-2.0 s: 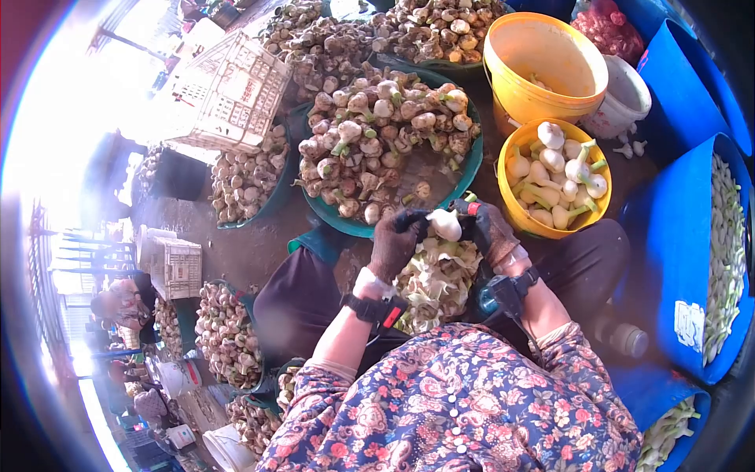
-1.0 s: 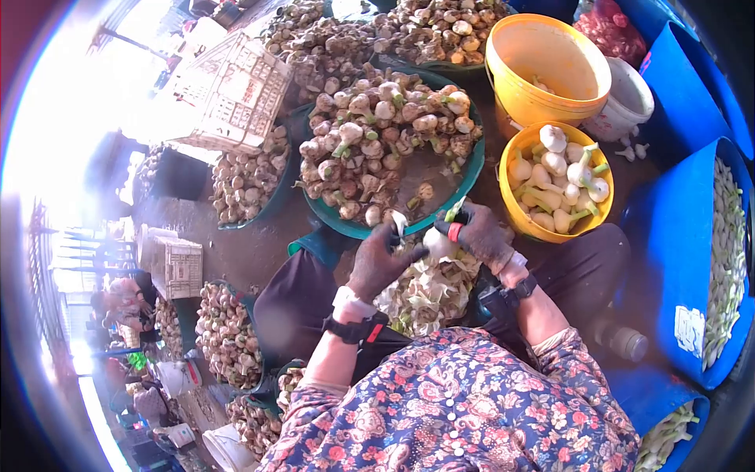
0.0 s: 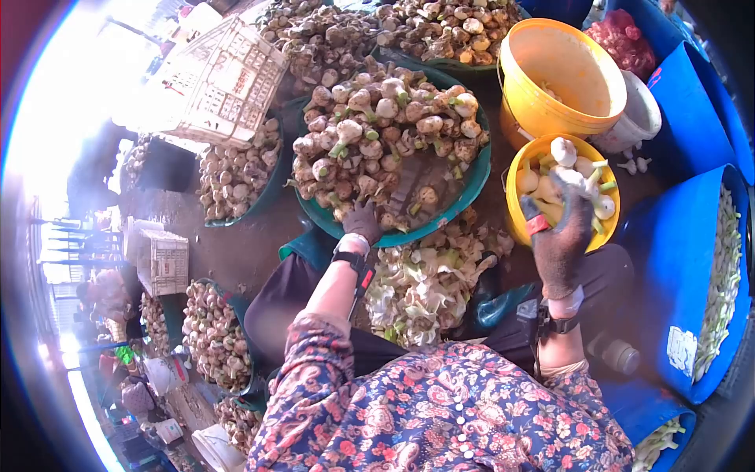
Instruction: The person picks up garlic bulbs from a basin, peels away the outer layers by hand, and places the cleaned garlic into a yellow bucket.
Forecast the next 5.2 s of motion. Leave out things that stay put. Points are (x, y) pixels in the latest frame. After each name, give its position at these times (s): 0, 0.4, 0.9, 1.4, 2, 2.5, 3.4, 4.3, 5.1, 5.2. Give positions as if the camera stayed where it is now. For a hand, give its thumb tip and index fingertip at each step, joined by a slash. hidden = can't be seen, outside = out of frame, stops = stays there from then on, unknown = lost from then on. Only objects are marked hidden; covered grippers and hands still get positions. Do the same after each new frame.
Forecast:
garlic bulb with green stem: (571, 181) (589, 189) stops
garlic bulb with green stem: (387, 221) (383, 218) (435, 255) (459, 251) (440, 257) (446, 246) (448, 231) (453, 229) (555, 216) (555, 216)
small garlic bulb with green stem: hidden hidden hidden hidden (403, 212) (403, 212) (403, 212) (403, 212) (438, 228) (445, 240)
left hand: (379, 224)/(370, 206) (380, 224)/(370, 211) (447, 270)/(431, 237) (452, 265)/(422, 218) (425, 269)/(424, 254) (409, 263)/(411, 252) (438, 246)/(432, 244) (400, 235)/(410, 231) (451, 241)/(441, 218) (455, 255)/(443, 225)
right hand: (528, 199)/(548, 183) (467, 212)/(449, 239) (449, 233)/(448, 250) (460, 233)/(449, 230) (449, 246)/(438, 223) (460, 226)/(455, 227) (468, 219)/(463, 232) (474, 221)/(460, 220) (452, 218)/(457, 232) (452, 224)/(460, 235)

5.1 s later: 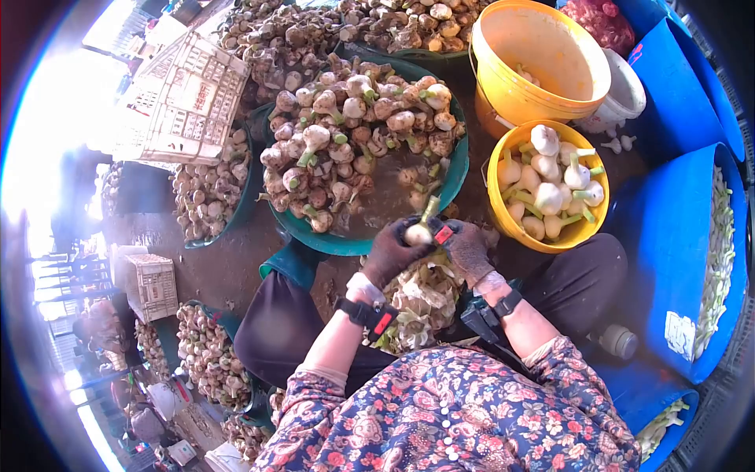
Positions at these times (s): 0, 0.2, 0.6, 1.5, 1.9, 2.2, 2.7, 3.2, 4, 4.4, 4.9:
small garlic bulb with green stem: (418, 234) (426, 247) (428, 247) (431, 269) (413, 268) (417, 263) (443, 236) (558, 46) hidden hidden hidden
small garlic bulb with green stem: hidden hidden (404, 194) (404, 194) (404, 194) (404, 194) (404, 194) (430, 176) (438, 253) (429, 271) (428, 256)
left hand: (433, 247)/(420, 222) (439, 262)/(423, 231) (443, 266)/(425, 231) (419, 268)/(415, 258) (399, 284)/(397, 262) (400, 270)/(403, 263) (396, 282)/(385, 264) (446, 178)/(431, 164) (445, 259)/(426, 224) (410, 255)/(415, 246) (408, 275)/(411, 270)
right hand: (432, 223)/(439, 235) (433, 230)/(442, 238) (450, 227)/(424, 244) (428, 249)/(426, 265) (431, 276)/(405, 249) (433, 250)/(425, 245) (468, 217)/(454, 221) (464, 211)/(462, 223) (450, 224)/(431, 245) (431, 264)/(420, 244) (442, 232)/(440, 228)

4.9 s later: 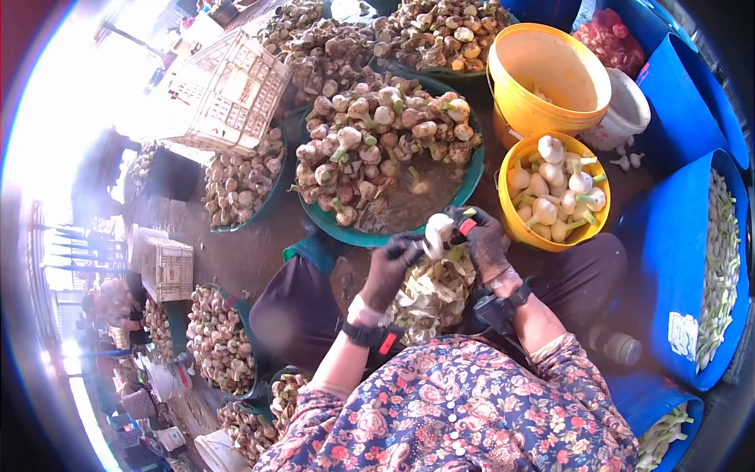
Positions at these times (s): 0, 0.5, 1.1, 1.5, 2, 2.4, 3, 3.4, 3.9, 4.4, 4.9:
small garlic bulb with green stem: (440, 228) (438, 241) (469, 190) (535, 74) (551, 97) stops
garlic bulb with green stem: (419, 185) (419, 185) (419, 185) (430, 178) (432, 227) (453, 241) (432, 244) (431, 242) (446, 251) (458, 238) (438, 243)
left hand: (422, 252)/(425, 251) (432, 242)/(430, 232) (420, 210)/(413, 213) (439, 185)/(435, 184) (445, 247)/(435, 218) (452, 255)/(427, 208) (421, 247)/(425, 238) (419, 247)/(422, 240) (440, 252)/(432, 233) (405, 296)/(407, 291) (447, 248)/(438, 228)
right hand: (455, 218)/(453, 214) (450, 218)/(444, 223) (510, 181)/(484, 182) (469, 185)/(465, 200) (441, 222)/(449, 226) (463, 224)/(447, 236) (448, 245)/(433, 229) (438, 241)/(433, 223) (447, 228)/(440, 228) (463, 217)/(455, 222) (446, 227)/(456, 234)

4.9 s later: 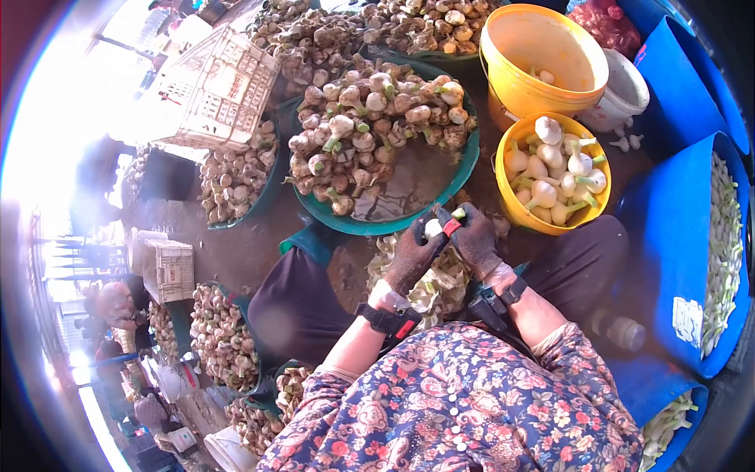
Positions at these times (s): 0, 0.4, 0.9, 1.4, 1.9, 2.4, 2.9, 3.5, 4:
garlic bulb with green stem: (434, 229) (431, 235) (442, 237) (447, 219) (440, 221) (442, 233) (433, 222) (439, 223) (435, 218)
left hand: (444, 234)/(434, 214) (425, 229)/(431, 216) (428, 235)/(438, 224) (432, 236)/(429, 215) (423, 225)/(425, 222) (437, 237)/(431, 225) (412, 229)/(411, 226) (416, 234)/(414, 224) (438, 231)/(429, 206)
right hand: (443, 212)/(453, 219) (441, 222)/(440, 223) (456, 205)/(441, 201) (452, 216)/(442, 209) (446, 218)/(436, 210) (444, 213)/(436, 220) (450, 215)/(434, 210) (453, 216)/(440, 210) (450, 219)/(435, 216)

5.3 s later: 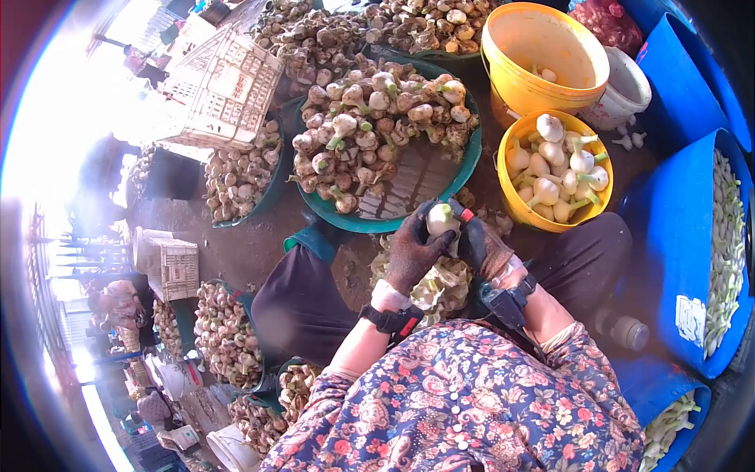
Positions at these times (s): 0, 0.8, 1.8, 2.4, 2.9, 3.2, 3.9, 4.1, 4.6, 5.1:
garlic bulb with green stem: (442, 219) (429, 234) (422, 232) (463, 194) hidden hidden hidden hidden hidden hidden
garlic bulb with dry stem: hidden hidden hidden hidden (409, 175) (439, 206) (433, 226) (432, 211) (441, 237) (437, 238)
left hand: (448, 235)/(430, 204) (417, 230)/(420, 219) (437, 245)/(416, 214) (407, 222)/(389, 202) (406, 179)/(402, 175) (447, 223)/(439, 198) (439, 239)/(432, 216) (442, 227)/(431, 209) (436, 236)/(435, 227) (422, 229)/(425, 231)
right hand: (455, 205)/(440, 213) (443, 226)/(434, 224) (437, 220)/(439, 212) (497, 182)/(480, 189) (463, 188)/(447, 209) (453, 195)/(441, 215) (448, 212)/(439, 218) (453, 205)/(437, 208) (439, 234)/(441, 240) (436, 249)/(430, 229)

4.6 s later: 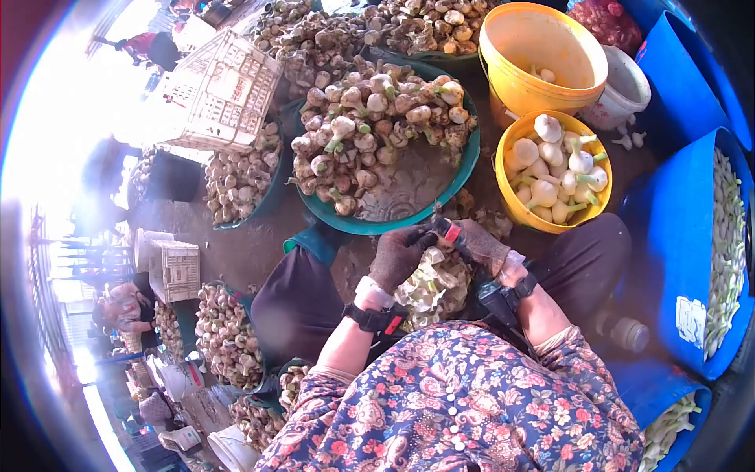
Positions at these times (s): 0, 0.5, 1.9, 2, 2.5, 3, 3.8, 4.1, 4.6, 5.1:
garlic bulb with dry stem: (439, 240) (434, 240) (432, 226) (441, 222) (432, 234) (429, 226) (425, 229) (444, 242) (430, 233) (495, 29)
left hand: (433, 238)/(432, 229) (420, 232)/(422, 233) (412, 237)/(416, 241) (410, 236)/(412, 238) (409, 224)/(402, 228) (425, 231)/(420, 218) (415, 239)/(412, 231) (418, 241)/(418, 230) (411, 257)/(402, 252) (377, 170)/(363, 184)
right hand: (436, 236)/(439, 242) (433, 251)/(427, 231) (440, 234)/(428, 226) (453, 225)/(433, 217) (446, 257)/(430, 241) (441, 222)/(427, 228) (434, 248)/(426, 227) (437, 247)/(429, 229) (437, 241)/(428, 237) (482, 169)/(451, 186)

